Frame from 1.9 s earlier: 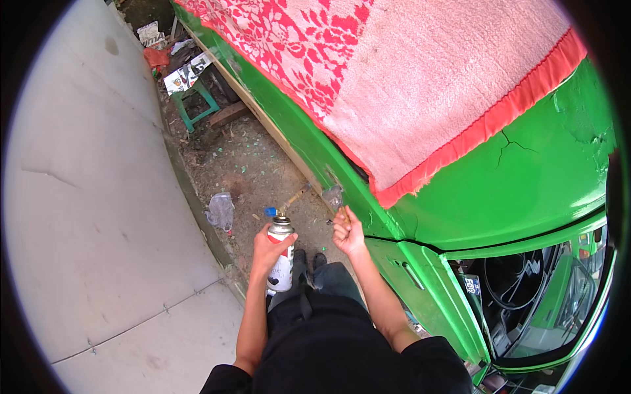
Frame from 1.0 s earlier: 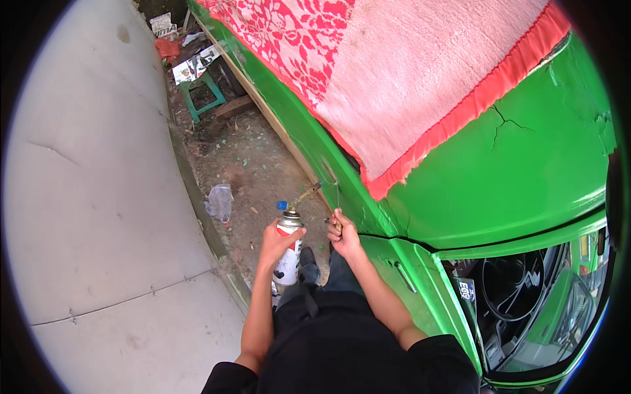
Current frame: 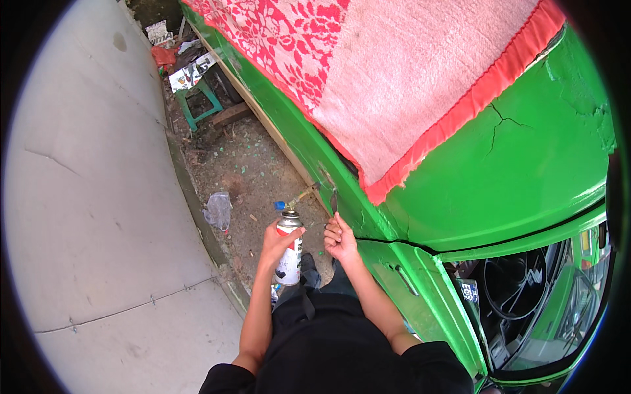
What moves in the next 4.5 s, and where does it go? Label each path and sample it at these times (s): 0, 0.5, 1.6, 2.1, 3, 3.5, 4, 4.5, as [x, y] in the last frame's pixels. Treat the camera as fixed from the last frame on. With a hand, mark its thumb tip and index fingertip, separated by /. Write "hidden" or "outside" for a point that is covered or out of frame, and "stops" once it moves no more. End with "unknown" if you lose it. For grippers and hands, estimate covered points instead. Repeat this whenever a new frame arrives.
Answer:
butane can with torch head: [289, 241] [289, 242] [264, 244] [266, 247] [271, 251] stops
left hand: [304, 230]/[295, 226] [303, 230]/[293, 226] [273, 228]/[266, 227] [277, 234]/[269, 231] [281, 237]/[274, 235] [281, 243]/[273, 240] stops
right hand: [338, 213]/[337, 223] [332, 217]/[337, 226] [328, 214]/[333, 223] [328, 215]/[334, 224] [325, 209]/[331, 218] [324, 205]/[330, 214] [330, 218]/[335, 228] [332, 213]/[337, 222]

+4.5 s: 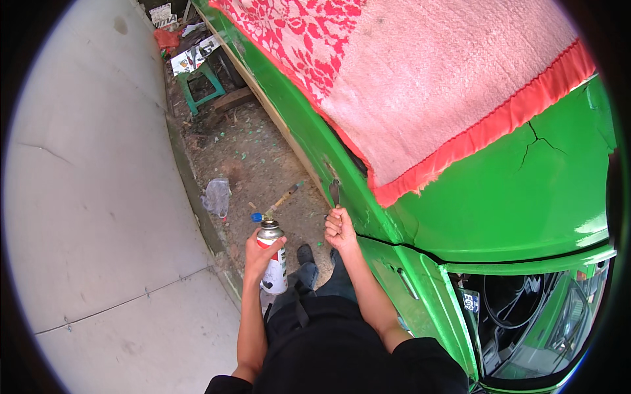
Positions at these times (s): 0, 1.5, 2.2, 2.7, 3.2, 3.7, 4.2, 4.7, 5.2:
butane can with torch head: [272, 251] [258, 258] [255, 263] [256, 261] [257, 248] [260, 245] [262, 237] [270, 227] [264, 229]
metal putty scraper: [336, 203] [337, 208] [329, 189] [333, 192] [327, 182] [326, 184] [321, 177] [324, 184] [319, 176]
left hand: [285, 239]/[276, 234] [267, 245]/[259, 241] [266, 252]/[258, 248] [265, 248]/[257, 245] [267, 239]/[260, 235] [272, 234]/[264, 229] [275, 225]/[266, 219] [283, 215]/[275, 208] [276, 216]/[268, 211]
right hand: [334, 208]/[339, 218] [332, 214]/[338, 223] [325, 193]/[331, 204] [324, 195]/[331, 205] [322, 188]/[328, 198] [321, 187]/[328, 196] [317, 181]/[324, 190] [318, 188]/[325, 196] [312, 178]/[319, 186]

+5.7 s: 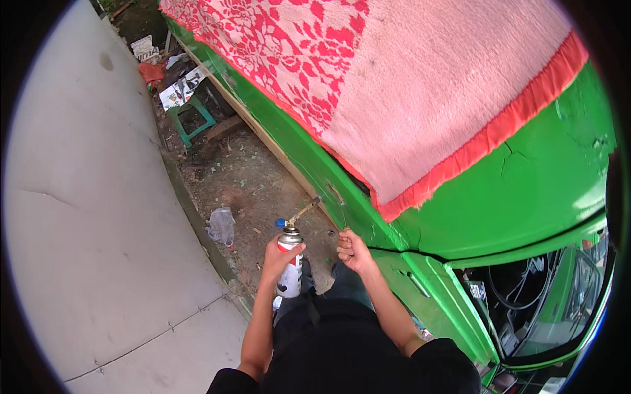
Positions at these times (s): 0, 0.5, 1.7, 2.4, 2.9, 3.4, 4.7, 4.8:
butane can with torch head: [290, 256] [283, 255] [257, 262] [268, 260] [267, 265] [262, 267] [270, 264] [270, 265]
metal putty scraper: [346, 226] [344, 212] [339, 210] [341, 205] [344, 210] [329, 196] [329, 203] [330, 205]
left hand: [303, 246]/[296, 239] [296, 247]/[289, 241] [266, 250]/[258, 246] [279, 248]/[271, 243] [277, 252]/[270, 247] [273, 256]/[265, 250] [283, 254]/[275, 248] [282, 254]/[274, 247]
right hand: [340, 234]/[348, 239] [339, 220]/[346, 226] [332, 216]/[338, 224] [337, 208]/[338, 217] [337, 213]/[341, 223] [323, 199]/[326, 209] [325, 209]/[331, 215] [324, 209]/[330, 215]

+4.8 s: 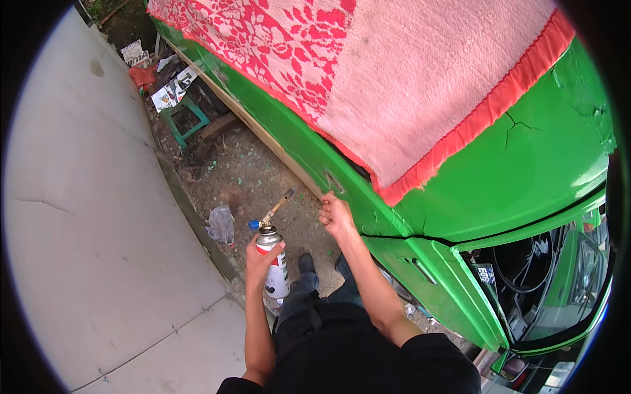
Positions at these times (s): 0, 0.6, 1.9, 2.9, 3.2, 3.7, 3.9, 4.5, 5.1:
butane can with torch head: [272, 256] [276, 251] [264, 250] [266, 259] [266, 256] [269, 249] [273, 240] [264, 240] [259, 245]
metal putty scraper: [329, 191] [327, 184] [327, 188] [320, 180] [320, 180] [326, 186] [322, 176] [323, 184] [319, 190]
left hand: [284, 244]/[275, 238] [288, 239]/[280, 232] [278, 238]/[270, 231] [278, 245]/[270, 240] [277, 243]/[269, 238] [281, 236]/[272, 231] [285, 229]/[277, 224] [276, 227]/[268, 223] [271, 232]/[262, 227]
right hand: [324, 196]/[331, 202] [320, 188]/[326, 192] [320, 190]/[327, 196] [313, 182]/[320, 186] [312, 182]/[319, 186] [316, 188]/[324, 192] [313, 182]/[320, 186] [316, 187]/[323, 191] [312, 193]/[319, 199]

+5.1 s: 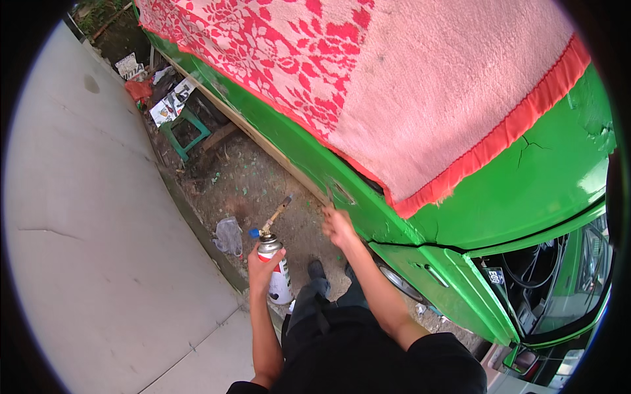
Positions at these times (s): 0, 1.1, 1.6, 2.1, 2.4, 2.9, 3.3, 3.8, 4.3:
butane can with torch head: [274, 263] [303, 256] [306, 255] [292, 255] [279, 262] stops
metal putty scraper: [330, 204] [356, 222] [349, 210] [343, 201] [342, 202] [343, 204] [336, 195] [339, 199] [344, 203]
left hand: [285, 249]/[276, 244] [317, 244]/[309, 239] [319, 242]/[311, 236] [305, 242]/[296, 237] [290, 247]/[281, 244] [292, 250]/[283, 245] stops
right hand: [323, 207]/[331, 213] [356, 224]/[354, 232] [346, 212]/[347, 221] [339, 201]/[343, 207] [338, 202]/[343, 208] [338, 204]/[342, 210] [332, 197]/[335, 203] [336, 202]/[339, 207] [338, 202]/[342, 207]

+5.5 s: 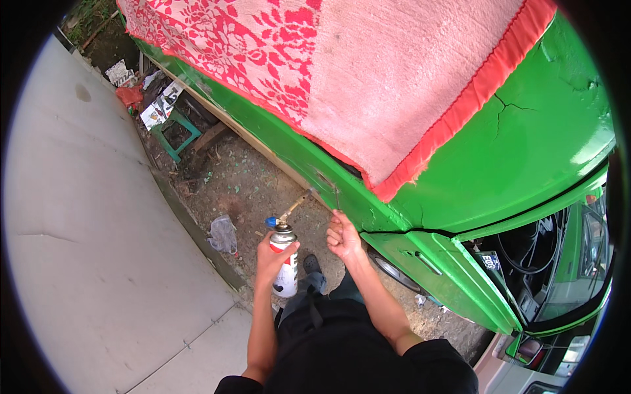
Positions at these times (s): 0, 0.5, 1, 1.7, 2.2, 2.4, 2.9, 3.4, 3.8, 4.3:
butane can with torch head: [284, 254] [263, 267] [268, 276] [277, 276] [265, 277] [267, 274] [262, 272] [258, 275] [277, 265] [280, 269]
metal putty scraper: [336, 209] [337, 208] [342, 202] [337, 208] [335, 203] [323, 196] [332, 200] [327, 196] [343, 212] [341, 214]
left hand: [297, 243]/[288, 237] [272, 254]/[263, 250] [278, 262]/[268, 258] [288, 262]/[277, 259] [275, 263]/[265, 260] [276, 260]/[266, 256] [272, 260]/[263, 254] [268, 262]/[260, 258] [289, 253]/[279, 248] [294, 258]/[284, 250]
right hand: [335, 209]/[338, 221] [332, 211]/[338, 221] [339, 203]/[345, 211] [333, 210]/[341, 218] [329, 206]/[337, 214] [320, 198]/[328, 206] [326, 202]/[333, 210] [323, 200]/[331, 207] [343, 213]/[345, 224] [345, 216]/[340, 228]

